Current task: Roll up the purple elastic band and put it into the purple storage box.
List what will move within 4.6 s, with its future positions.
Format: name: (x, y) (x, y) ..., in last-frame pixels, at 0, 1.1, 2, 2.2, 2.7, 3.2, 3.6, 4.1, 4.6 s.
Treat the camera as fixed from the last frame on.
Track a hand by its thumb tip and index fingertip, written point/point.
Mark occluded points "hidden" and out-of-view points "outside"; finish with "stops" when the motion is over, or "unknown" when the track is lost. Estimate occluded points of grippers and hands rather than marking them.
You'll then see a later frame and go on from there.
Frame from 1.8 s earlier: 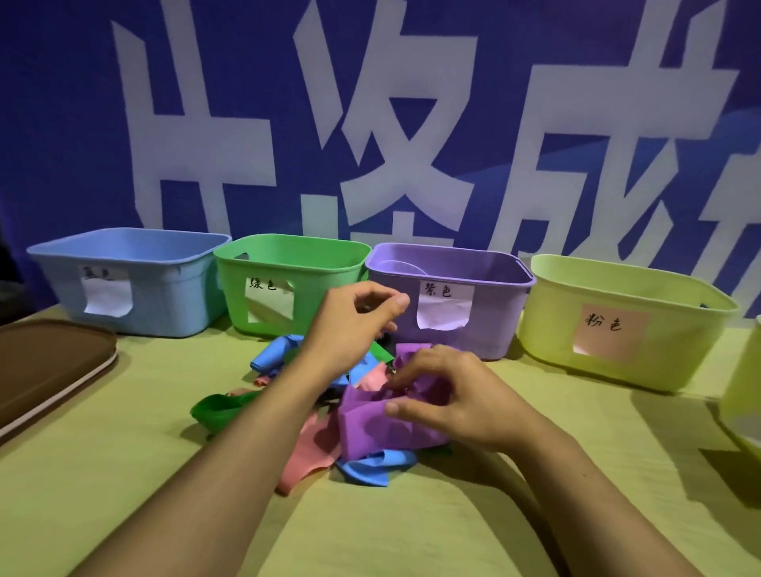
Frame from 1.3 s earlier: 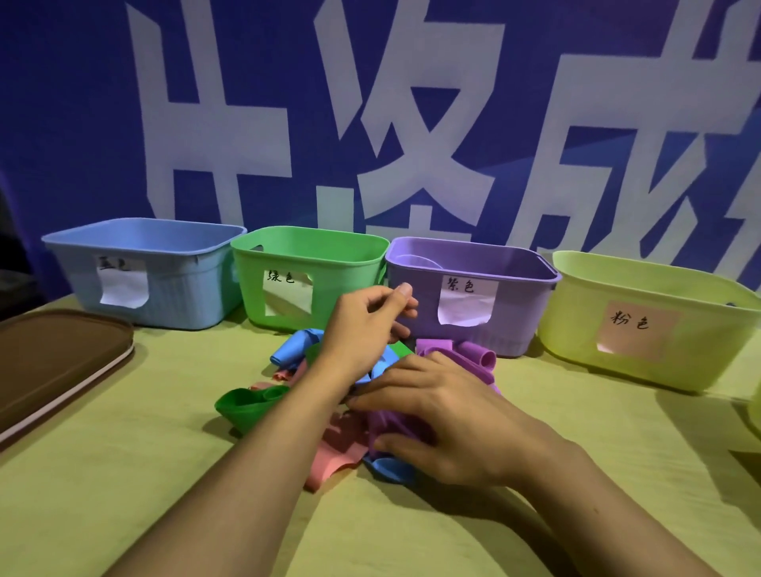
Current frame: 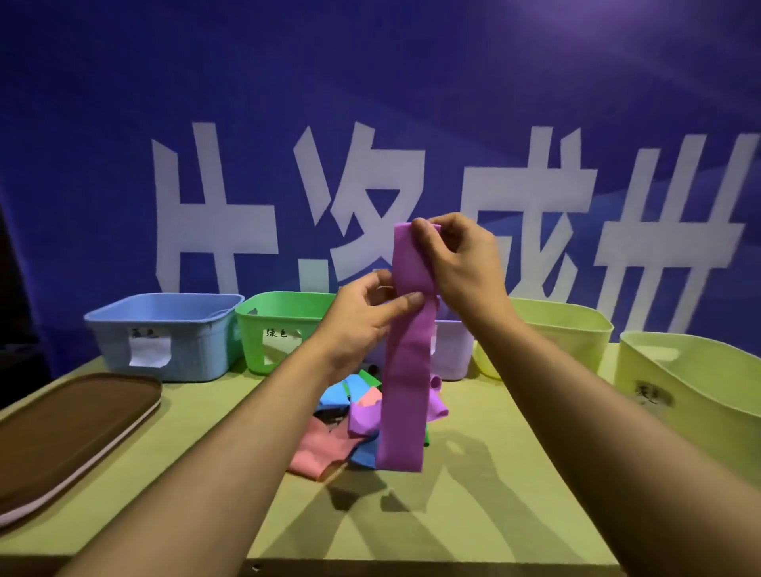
purple elastic band: (408, 347) (419, 414) (410, 446) (410, 448) (411, 456) (411, 454) (411, 454) (411, 452) (409, 448)
left hand: (421, 298)/(415, 286) (423, 374)/(432, 377) (399, 326)/(402, 331) (397, 334)/(398, 337) (389, 335)/(390, 341) (399, 346)/(396, 339) (397, 348)/(393, 338) (396, 348)/(397, 339) (390, 340)/(392, 336)
right hand: (419, 218)/(420, 228) (405, 288)/(403, 281) (410, 339)/(407, 332) (408, 345)/(404, 337) (399, 361)/(397, 353) (402, 358)/(401, 355) (400, 356)/(399, 352) (407, 349)/(403, 351) (398, 358)/(397, 364)

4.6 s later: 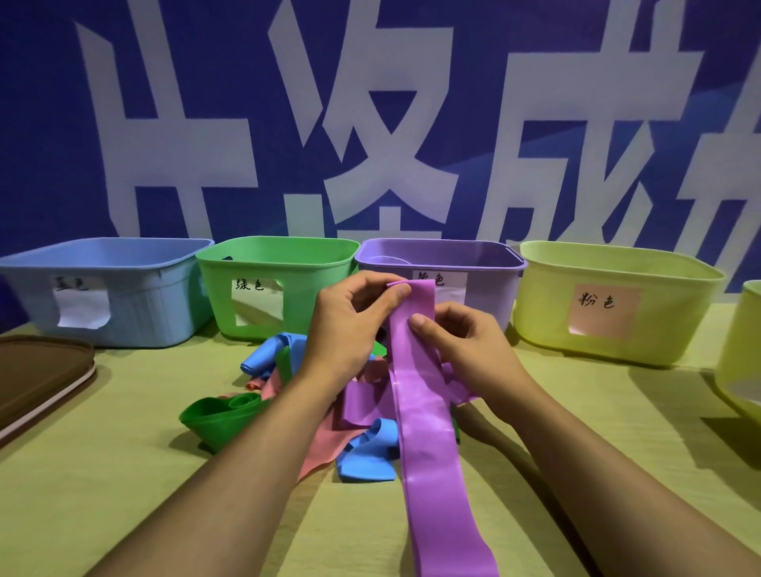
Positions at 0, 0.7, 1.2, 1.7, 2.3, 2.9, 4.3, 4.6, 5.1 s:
purple elastic band: (427, 434) (427, 437) (428, 442) (428, 441) (429, 442) (431, 434) (419, 421) (421, 418) (419, 410)
left hand: (403, 291)/(405, 285) (398, 303)/(402, 281) (411, 309)/(416, 292) (419, 300)/(414, 305) (418, 317)/(415, 303) (423, 333)/(420, 314) (425, 308)/(417, 314) (423, 320)/(415, 312) (416, 303)/(411, 326)
right hand: (415, 317)/(412, 325) (412, 319)/(412, 328) (432, 299)/(422, 301) (430, 304)/(423, 300) (432, 296)/(423, 312) (433, 302)/(429, 307) (431, 294)/(417, 325) (427, 301)/(419, 329) (422, 321)/(416, 316)

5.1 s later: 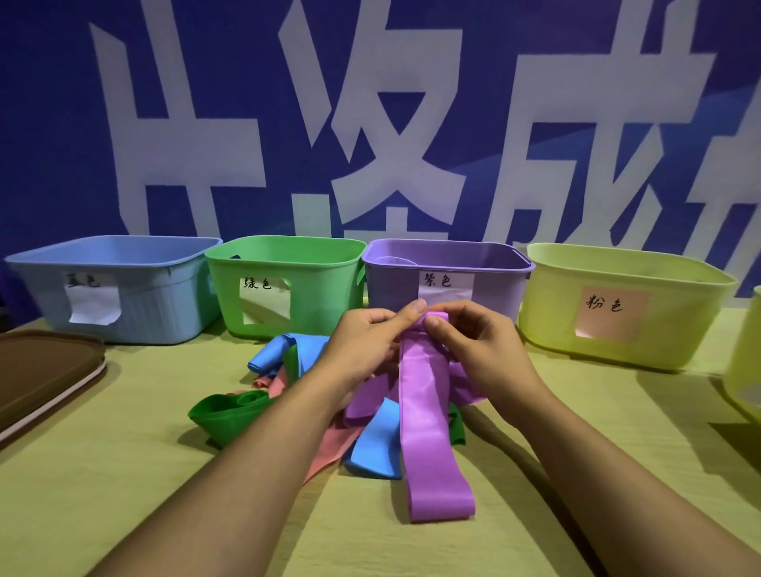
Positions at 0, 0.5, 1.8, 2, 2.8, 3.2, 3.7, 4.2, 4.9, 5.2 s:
purple elastic band: (424, 410) (429, 406) (429, 381) (429, 377) (429, 367) (436, 361) (438, 353) (435, 341) stops
left hand: (423, 304)/(418, 327) (429, 320)/(425, 322) (434, 318)/(428, 322) (432, 324)/(427, 316) (429, 291)/(427, 337) (432, 304)/(434, 330) (440, 325)/(431, 325) (433, 285)/(433, 332) (435, 311)/(437, 318) (438, 324)/(431, 325)
right hand: (428, 321)/(423, 317) (440, 298)/(430, 339) (440, 297)/(432, 340) (436, 303)/(426, 330) (427, 324)/(423, 309) (449, 292)/(431, 339) (442, 298)/(431, 326) (438, 309)/(432, 309) (448, 293)/(427, 322) (445, 295)/(430, 328)

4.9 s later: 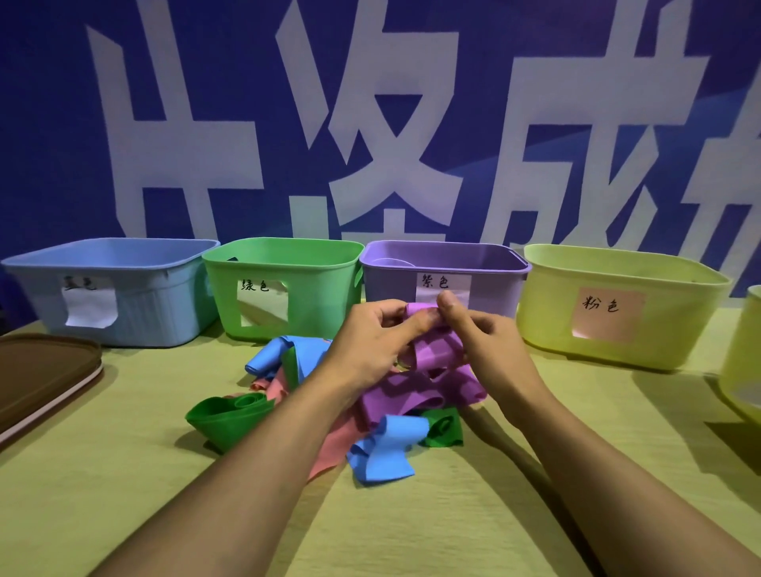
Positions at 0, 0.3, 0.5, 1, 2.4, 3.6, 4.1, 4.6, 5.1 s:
purple elastic band: (433, 337) (434, 337) (428, 333) (426, 323) (411, 303) hidden hidden hidden hidden
purple elastic band: (402, 396) (402, 396) (402, 396) (402, 396) (402, 396) (402, 396) (402, 396) (384, 382) (422, 334)
left hand: (433, 312)/(435, 320) (436, 325)/(429, 326) (438, 327)/(427, 319) (421, 290)/(427, 352) (411, 299)/(411, 297) (438, 232)/(423, 237) (405, 284)/(406, 295) (378, 279)/(384, 300) (420, 290)/(425, 296)
right hand: (445, 294)/(425, 324) (443, 296)/(428, 329) (438, 300)/(426, 328) (427, 323)/(419, 314) (430, 305)/(425, 306) (462, 302)/(458, 312) (394, 373)/(400, 366) (366, 396)/(378, 391) (442, 300)/(429, 302)

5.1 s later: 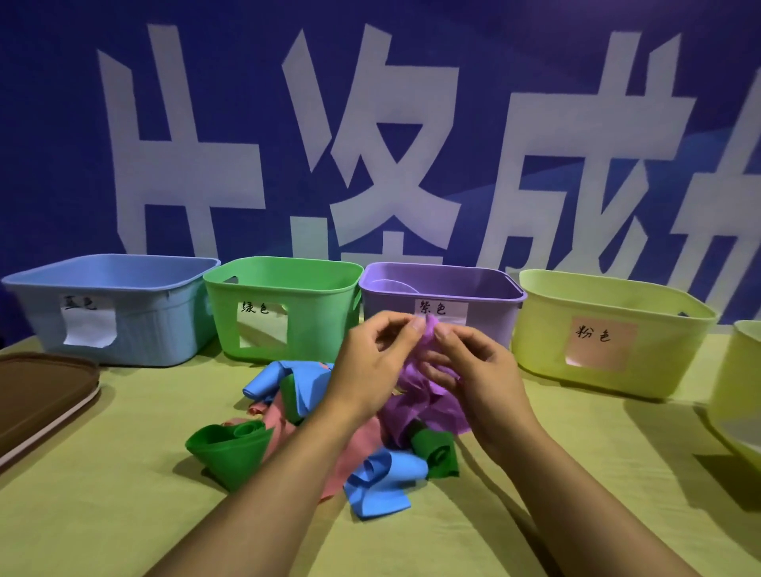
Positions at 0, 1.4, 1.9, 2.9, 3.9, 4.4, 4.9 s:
purple elastic band: (422, 381) (421, 281) (417, 251) (439, 421) (439, 437) stops
left hand: (419, 320)/(423, 325) (425, 172)/(428, 163) (405, 121)/(410, 113) (434, 312)/(432, 297) (422, 338)/(424, 325) (420, 339)/(430, 322) (432, 326)/(430, 332)
right hand: (440, 330)/(427, 332) (420, 347)/(423, 347) (438, 343)/(440, 342) (468, 310)/(468, 343) (453, 324)/(441, 326) (452, 333)/(448, 326) (447, 345)/(446, 326)

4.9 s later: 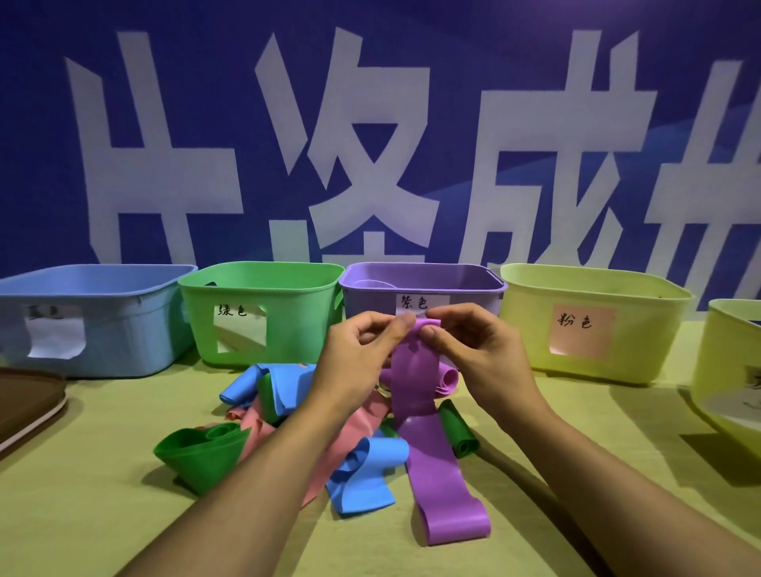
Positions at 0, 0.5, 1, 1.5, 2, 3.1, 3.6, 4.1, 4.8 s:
purple elastic band: (423, 433) (424, 432) (425, 437) (425, 437) (425, 437) (420, 425) (423, 418) (424, 411) (424, 405)
left hand: (410, 316)/(410, 324) (409, 325)/(405, 318) (414, 348)/(410, 327) (410, 324)/(412, 340) (415, 343)/(411, 333) (416, 335)/(414, 350) (417, 347)/(414, 339) (418, 327)/(423, 337) (430, 337)/(423, 348)
right hand: (427, 334)/(425, 317) (440, 313)/(423, 348) (431, 330)/(423, 341) (428, 345)/(424, 335) (436, 322)/(422, 352) (423, 352)/(422, 336) (426, 331)/(421, 353) (425, 347)/(418, 333) (435, 318)/(420, 357)

